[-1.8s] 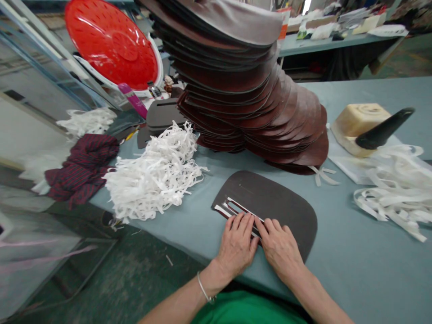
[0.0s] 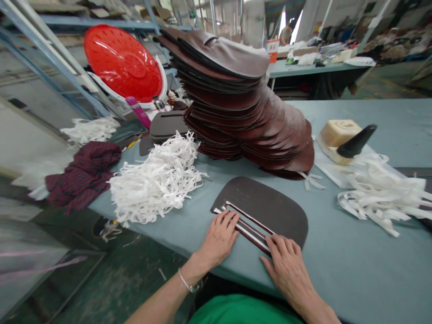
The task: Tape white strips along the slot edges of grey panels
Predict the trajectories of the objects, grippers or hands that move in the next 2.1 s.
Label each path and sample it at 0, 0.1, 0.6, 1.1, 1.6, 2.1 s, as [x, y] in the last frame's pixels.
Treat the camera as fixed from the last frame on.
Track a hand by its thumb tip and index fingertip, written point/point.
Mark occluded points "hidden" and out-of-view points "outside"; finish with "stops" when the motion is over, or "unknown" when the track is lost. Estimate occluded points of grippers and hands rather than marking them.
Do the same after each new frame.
grey and brown slotted panel: [262, 214] [264, 216] [269, 227] [268, 224] [267, 268] [257, 251]
left hand: [238, 232]/[241, 215] [238, 233]/[242, 217] [235, 239]/[246, 229] [233, 239]/[240, 224] [220, 200]/[220, 189] [240, 220]/[243, 216]
right hand: [265, 252]/[266, 238] [267, 255]/[267, 241] [260, 257]/[260, 243] [280, 267]/[271, 258] [312, 228]/[309, 218] [271, 231]/[267, 226]

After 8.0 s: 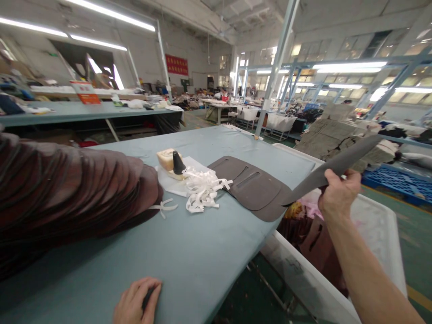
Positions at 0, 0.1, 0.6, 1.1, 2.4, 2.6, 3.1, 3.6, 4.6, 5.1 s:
grey and brown slotted panel: [334, 168] [316, 174] [165, 292] [164, 299] outside outside outside outside stops
left hand: [165, 290]/[161, 284] [176, 286]/[177, 280] outside [115, 285]/[99, 286] outside outside outside/[37, 321] [190, 212]/[196, 207] unknown
right hand: [325, 169]/[335, 166] [298, 180]/[302, 173] [197, 321]/outside [186, 246]/[193, 242] [173, 290]/[174, 271] [177, 283]/[176, 267] [202, 218]/[200, 214] [200, 208]/[191, 200] unknown

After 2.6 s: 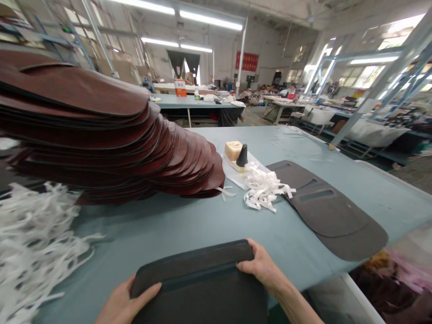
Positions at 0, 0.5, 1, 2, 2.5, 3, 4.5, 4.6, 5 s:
grey and brown slotted panel: [199, 290] [201, 282] [197, 277] [197, 277] [197, 277] [197, 277] [198, 288] [200, 287] outside
small bunch of white strips: hidden hidden [255, 198] hidden hidden [153, 230] [188, 207] [189, 208] [181, 244]
left hand: [162, 280]/[161, 274] [165, 249]/[157, 236] [252, 206]/[257, 204] unknown
right hand: [239, 267]/[238, 251] [262, 218]/[261, 213] [259, 207]/[251, 196] unknown

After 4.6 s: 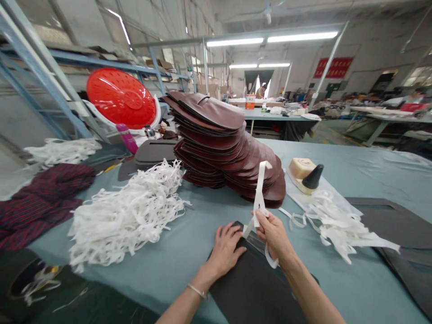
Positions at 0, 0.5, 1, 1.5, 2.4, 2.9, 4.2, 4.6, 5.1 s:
grey and brown slotted panel: [255, 283] [240, 294] [240, 294] [240, 294] [240, 294] [240, 294] [240, 294] [240, 294] [236, 295]
wide white strip: hidden [242, 220] [221, 191] [243, 269] [246, 257] [247, 254] [244, 251] [246, 253] [249, 254]
small bunch of white strips: [260, 209] [251, 236] hidden hidden hidden hidden hidden hidden hidden
left hand: [243, 246]/[244, 231] [234, 226]/[235, 223] [213, 212]/[211, 219] [241, 257]/[232, 270] [214, 242]/[211, 247] [210, 239]/[209, 244] [218, 259]/[229, 245] [215, 258]/[226, 245] [212, 250]/[219, 234]
right hand: [258, 210]/[256, 214] [246, 225]/[245, 235] unknown

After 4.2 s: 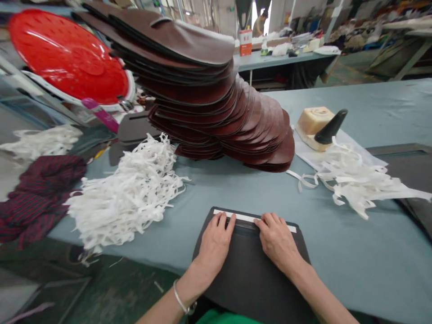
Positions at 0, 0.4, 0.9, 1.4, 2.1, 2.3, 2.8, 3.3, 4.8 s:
grey and brown slotted panel: [248, 263] [248, 263] [245, 271] [252, 271] [242, 258] [227, 247] [244, 260] stops
wide white strip: [251, 219] [252, 220] [255, 222] [255, 223] [256, 227] [254, 225] [250, 222] [241, 211] [241, 211]
narrow white strip: hidden hidden hidden hidden hidden hidden hidden [242, 240] [252, 239]
left hand: [224, 230]/[234, 215] [221, 229]/[231, 216] [217, 222]/[222, 206] [221, 224]/[226, 212] [219, 225]/[224, 216] [204, 222]/[214, 221] [170, 196]/[175, 188] [222, 228]/[220, 230] [230, 239]/[233, 243]
right hand: [263, 227]/[255, 222] [252, 218]/[258, 216] [229, 216]/[222, 213] [267, 233]/[258, 225] [222, 212]/[217, 206] [191, 193]/[185, 191] [225, 200]/[224, 204] [264, 249]/[264, 255] [278, 241]/[277, 243]

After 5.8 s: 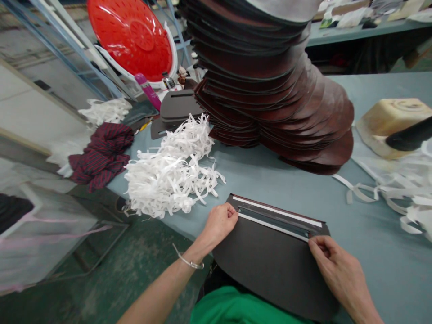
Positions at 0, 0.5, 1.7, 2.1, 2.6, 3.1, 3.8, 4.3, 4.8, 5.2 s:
grey and brown slotted panel: [271, 257] [271, 257] [270, 251] [265, 241] [267, 239] [267, 240] [266, 242] [265, 242] [269, 245] [286, 230]
narrow white strip: [272, 227] [276, 227] [268, 221] [267, 215] [274, 221] [274, 221] [274, 222] [272, 221] [269, 221] [285, 234]
left hand: [234, 214]/[235, 217] [238, 221]/[244, 216] [235, 208]/[232, 192] [233, 194]/[231, 179] [238, 204]/[239, 195] [240, 205]/[247, 200] [241, 207]/[248, 201] [241, 207]/[249, 201] [263, 253]/[259, 221] [258, 202]/[267, 198]
right hand: [311, 242]/[312, 246] [317, 242]/[317, 250] [270, 222]/[266, 220] [283, 226]/[283, 227] [251, 202]/[247, 200] [249, 208]/[246, 205] [256, 213]/[252, 207] [306, 263]/[298, 247] [306, 260]/[296, 248] [248, 254]/[238, 249]

